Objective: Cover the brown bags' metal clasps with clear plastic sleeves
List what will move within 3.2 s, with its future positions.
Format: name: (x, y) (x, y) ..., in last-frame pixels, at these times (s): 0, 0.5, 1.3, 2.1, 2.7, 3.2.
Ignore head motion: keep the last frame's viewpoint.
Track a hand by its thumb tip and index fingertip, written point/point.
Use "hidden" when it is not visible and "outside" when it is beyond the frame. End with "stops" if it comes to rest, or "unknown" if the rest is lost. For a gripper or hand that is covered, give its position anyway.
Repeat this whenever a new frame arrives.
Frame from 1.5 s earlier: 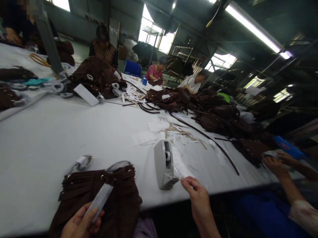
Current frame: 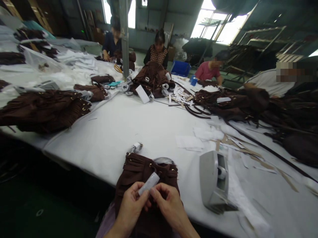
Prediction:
brown bag with wrapped tassel: (148, 188) (148, 188) (149, 184) (150, 183) (149, 182) (147, 179)
left hand: (151, 188)/(148, 188) (150, 192)/(149, 190) (151, 188)/(150, 192) (145, 185)/(148, 188) (154, 189)/(153, 193) (128, 166)/(121, 159)
right hand: (151, 188)/(152, 198) (149, 184)/(154, 197) (153, 183)/(150, 195) (151, 184)/(149, 187) (160, 190)/(151, 178) (167, 163)/(168, 155)

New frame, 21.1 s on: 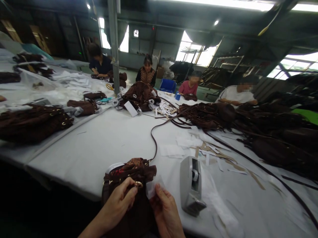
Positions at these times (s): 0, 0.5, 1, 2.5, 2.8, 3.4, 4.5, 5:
clear plastic sleeve: (152, 189) (153, 186) (153, 186) (154, 183) (151, 181) (147, 176) (149, 165) (146, 165)
left hand: (137, 186)/(136, 192) (138, 189)/(138, 195) (139, 190)/(137, 201) (136, 196)/(143, 190) (134, 190)/(136, 193) (136, 183)/(141, 187) (127, 176)/(127, 185) (129, 174)/(132, 178)
right hand: (156, 184)/(155, 185) (156, 180)/(153, 182) (154, 183)/(150, 185) (151, 181)/(147, 180) (152, 181)/(146, 183) (146, 179)/(142, 186) (143, 169)/(140, 173) (133, 174)/(133, 178)

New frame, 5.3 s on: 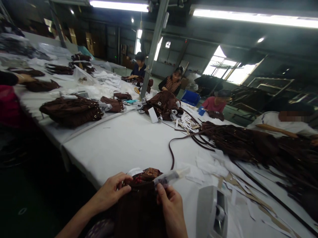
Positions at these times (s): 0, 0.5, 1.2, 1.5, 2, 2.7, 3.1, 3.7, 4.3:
brown bag with long strap: (140, 206) (137, 206) (143, 206) (146, 208) (147, 210) (156, 209) (158, 203) (153, 209) (154, 210)
clear plastic sleeve: (170, 177) (158, 169) (139, 174) (138, 173) (147, 169) (146, 176) (143, 169) (149, 167) (150, 163)
left hand: (130, 186)/(133, 181) (132, 182)/(135, 184) (128, 180)/(130, 178) (128, 182)/(128, 184) (133, 192)/(137, 177) (135, 173)/(137, 169) (144, 169)/(143, 172) (144, 168)/(144, 170) (151, 180)/(151, 159)
right hand: (159, 182)/(157, 188) (146, 171)/(145, 180) (132, 183)/(129, 185) (131, 186)/(129, 185) (142, 172)/(142, 178) (139, 184)/(137, 183) (138, 192)/(137, 182) (161, 167)/(162, 168) (158, 163)/(160, 162)

